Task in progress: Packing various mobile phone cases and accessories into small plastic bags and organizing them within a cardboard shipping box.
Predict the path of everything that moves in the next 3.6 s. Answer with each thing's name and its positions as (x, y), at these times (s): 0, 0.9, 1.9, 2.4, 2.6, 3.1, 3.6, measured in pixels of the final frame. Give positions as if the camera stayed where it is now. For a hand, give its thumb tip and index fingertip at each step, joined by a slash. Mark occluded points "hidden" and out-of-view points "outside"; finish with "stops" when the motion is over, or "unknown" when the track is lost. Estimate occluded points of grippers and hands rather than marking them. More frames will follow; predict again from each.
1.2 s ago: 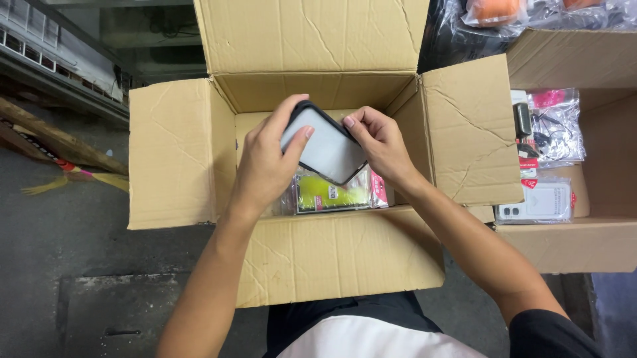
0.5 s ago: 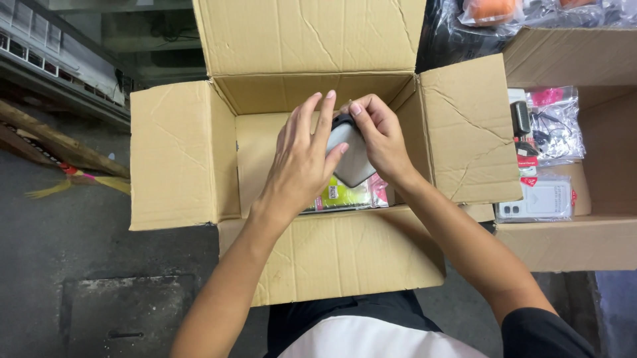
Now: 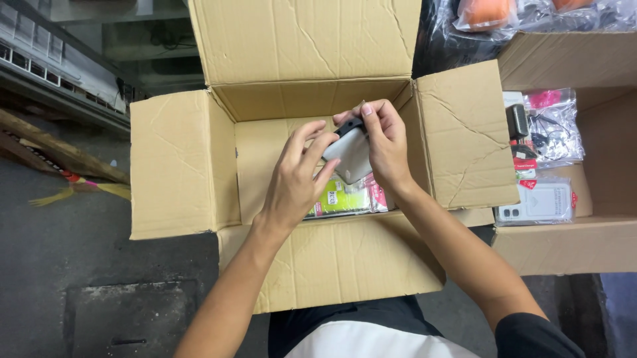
black-rimmed phone case in clear plastic bag: (349, 152) (337, 169) (350, 172) (355, 180) (362, 186) (350, 189) (343, 190)
left hand: (337, 160)/(334, 135) (325, 148)/(298, 103) (345, 145)/(351, 136) (301, 207)/(296, 176) (308, 207)/(298, 184) (318, 180)/(308, 183) (318, 198)/(304, 196)
right hand: (368, 106)/(358, 115) (356, 147)/(355, 128) (375, 153)/(369, 138) (355, 181)/(354, 165) (334, 200)/(327, 179) (310, 207)/(309, 198) (336, 189)/(329, 177)

